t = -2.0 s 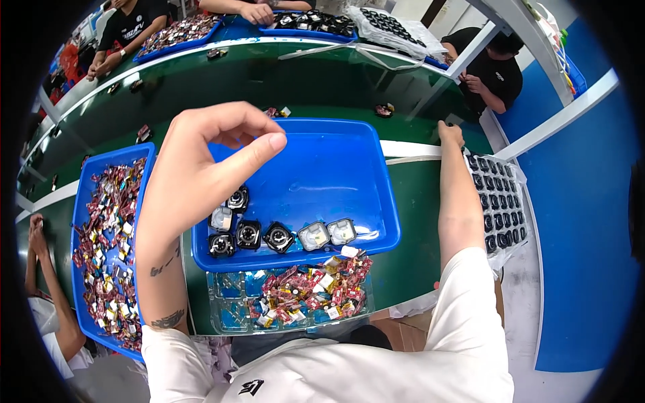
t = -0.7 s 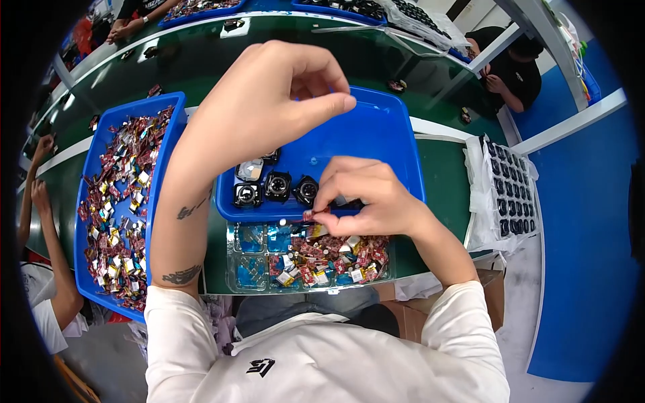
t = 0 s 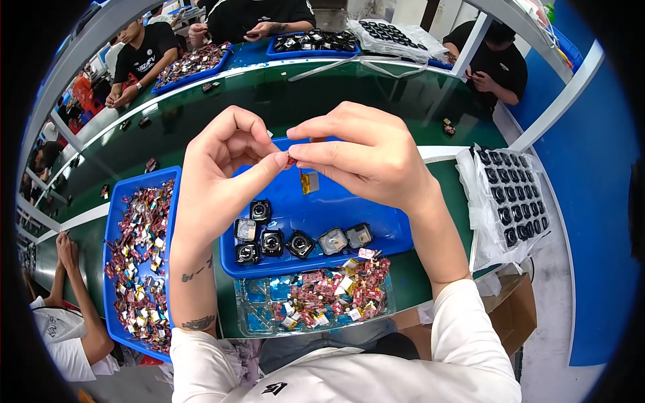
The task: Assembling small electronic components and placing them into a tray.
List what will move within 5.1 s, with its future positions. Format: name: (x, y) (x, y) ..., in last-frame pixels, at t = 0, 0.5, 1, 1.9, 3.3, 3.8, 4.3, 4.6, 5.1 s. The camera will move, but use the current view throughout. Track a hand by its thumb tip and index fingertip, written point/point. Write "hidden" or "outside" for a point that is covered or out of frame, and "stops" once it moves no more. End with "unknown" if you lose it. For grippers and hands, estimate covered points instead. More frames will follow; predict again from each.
red circuit board with battery: (292, 161) (296, 162) (305, 126) (259, 154) (234, 143) (232, 142) (256, 148) stops
black watch case: (300, 245) (300, 245) (300, 245) (300, 245) (297, 187) (303, 169) (293, 139) stops
left hand: (285, 155)/(271, 138) (290, 155)/(273, 133) (288, 152)/(304, 132) (291, 153)/(291, 150) (264, 140)/(263, 142) (263, 137)/(262, 138) (280, 137)/(280, 142) (276, 134)/(276, 137) (275, 135)/(276, 138)
right hand: (312, 158)/(309, 150) (310, 160)/(318, 152) (323, 104)/(311, 111) (314, 135)/(313, 139) (290, 217)/(296, 194) (295, 159)/(280, 146) (300, 138)/(296, 116) (293, 146)/(287, 124) (290, 144)/(284, 126)

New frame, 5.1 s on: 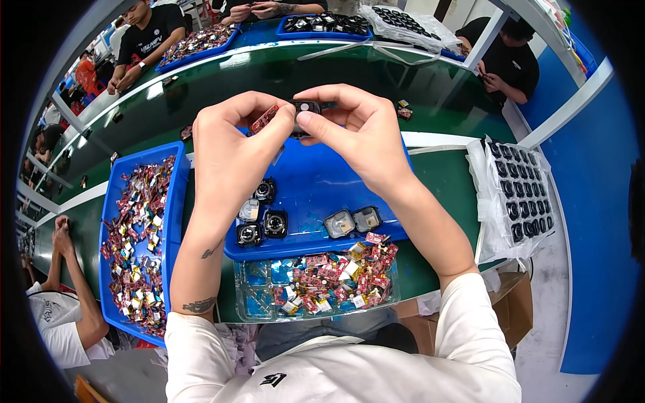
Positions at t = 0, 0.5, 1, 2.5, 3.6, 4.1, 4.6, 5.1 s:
red circuit board with battery: (265, 119) (276, 119) (316, 102) (344, 138) (435, 113) (408, 125) stops
black watch case: (305, 117) (311, 113) (325, 98) (332, 130) (438, 114) (409, 127) stops
left hand: (287, 105)/(287, 110) (295, 112)/(291, 106) (305, 117)/(300, 115) (272, 93)/(274, 79) (315, 152)/(316, 138) (282, 125)/(292, 124) (287, 127)/(304, 126) (301, 126)/(315, 119)
right hand: (303, 116)/(297, 98) (316, 105)/(309, 91) (328, 91)/(322, 78) (352, 101)/(328, 108) (444, 110)/(451, 119) (382, 144)/(368, 130) (333, 266)/(327, 258) (326, 257)/(320, 253)

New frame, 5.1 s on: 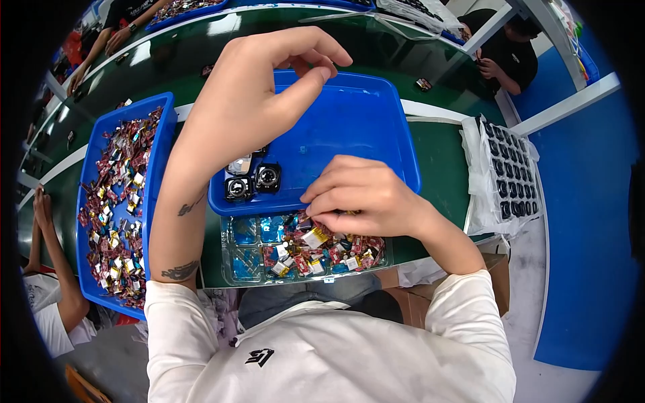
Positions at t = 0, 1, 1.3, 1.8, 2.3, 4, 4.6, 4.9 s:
red circuit board with battery: (306, 219) (328, 84) (328, 53) (293, 61) (287, 65) (263, 43) (258, 39) (264, 49)
black watch case: (240, 164) (240, 164) (240, 164) (240, 164) (240, 164) (240, 164) (256, 163) (287, 99)
black watch case: (267, 177) (267, 177) (267, 177) (267, 177) (267, 177) (267, 177) (277, 188) (300, 179)
left hand: (316, 70)/(331, 66) (311, 78)/(315, 70) (308, 59)/(303, 57) (306, 67)/(296, 59) (320, 72)/(315, 66) (300, 40)/(298, 48) (300, 41)/(297, 45) (302, 51)/(297, 53)
right hand: (323, 215)/(319, 210) (354, 72)/(345, 57) (353, 55)/(354, 41) (345, 59)/(338, 42) (352, 54)/(348, 60) (310, 112)/(331, 111) (267, 169)/(273, 152) (295, 96)/(303, 84)

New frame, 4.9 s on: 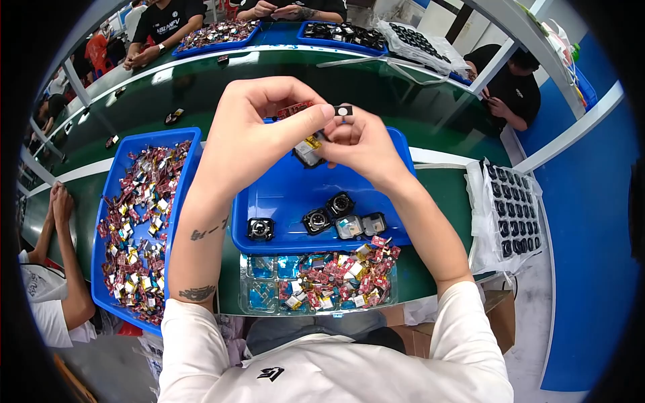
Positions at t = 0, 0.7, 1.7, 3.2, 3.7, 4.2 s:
red circuit board with battery: (294, 110) (302, 114) (349, 107) hidden (393, 148) (393, 148)
black watch case: (310, 151) (344, 116) (367, 115) hidden (391, 146) (391, 146)
left hand: (326, 114)/(321, 114) (322, 111)/(320, 110) (338, 116)/(331, 113) (316, 67)/(300, 89) (330, 77)/(321, 93) (331, 89)/(322, 100)
right hand: (317, 147)/(324, 136) (339, 121)/(335, 95) (361, 104)/(358, 90) (400, 112)/(404, 117) (298, 282)/(290, 274) (300, 263)/(299, 258)

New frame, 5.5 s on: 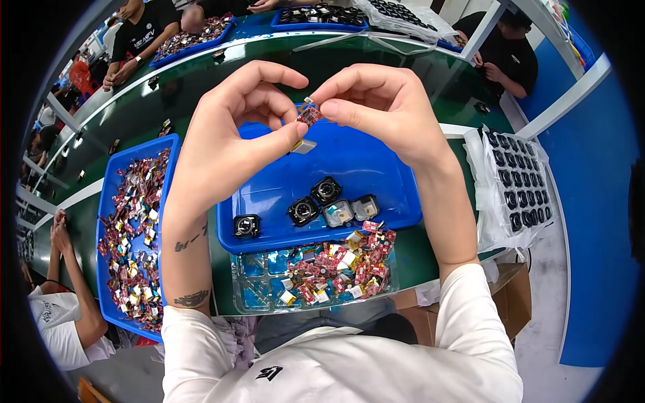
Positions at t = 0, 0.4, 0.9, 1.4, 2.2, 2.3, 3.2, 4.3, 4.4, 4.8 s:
red circuit board with battery: (309, 114) (290, 101) (277, 88) (280, 102) (271, 114) (255, 100) (247, 97) (263, 109) (260, 113) (270, 116)
black watch case: (246, 226) (246, 226) (246, 226) (246, 226) (246, 226) (246, 226) (253, 204) (317, 119) (316, 117) (307, 107)
left hand: (303, 129)/(301, 83) (294, 122)/(293, 106) (288, 92)/(273, 80) (306, 108)/(305, 94) (303, 111)/(302, 109) (291, 99)/(291, 100) (284, 95)/(283, 90) (291, 96)/(292, 97) (292, 101)/(293, 104) (290, 108)/(289, 109)
right hand: (326, 107)/(315, 96) (331, 85)/(326, 75) (307, 108)/(304, 91) (325, 86)/(320, 80) (326, 79)/(317, 100) (311, 100)/(313, 115) (273, 203)/(247, 194) (313, 110)/(300, 92) (317, 108)/(303, 96) (315, 101)/(308, 82)

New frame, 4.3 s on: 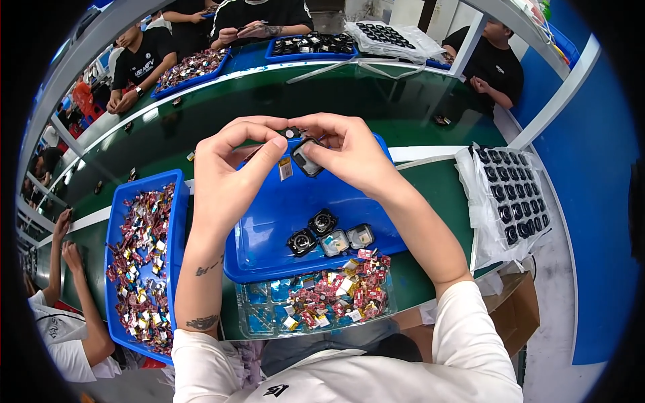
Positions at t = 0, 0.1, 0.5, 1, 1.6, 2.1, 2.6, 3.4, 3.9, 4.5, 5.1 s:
red circuit board with battery: (258, 153) (255, 156) (266, 156) (265, 156) (265, 154) (293, 138) (301, 136) (305, 157) (323, 201) (396, 85) hidden
black watch case: (308, 157) (308, 155) (299, 147) (295, 145) (293, 148) (311, 135) (317, 134) (316, 147) (319, 214) (398, 81) hidden
left hand: (282, 140)/(284, 140) (283, 144)/(285, 146) (283, 149)/(282, 149) (281, 145)/(283, 145) (282, 146)/(282, 148) (289, 147)/(282, 142) (297, 145)/(292, 143) (299, 148)/(296, 145) (316, 188)/(317, 182) (289, 139)/(290, 121) (301, 141)/(300, 129)
right hand: (304, 149)/(291, 131) (308, 146)/(295, 135) (305, 142)/(299, 122) (300, 144)/(295, 126) (298, 143)/(292, 126) (314, 127)/(308, 113) (313, 138)/(315, 126) (313, 145)/(307, 134) (332, 199)/(325, 197) (404, 94)/(405, 93) (447, 122)/(464, 126)

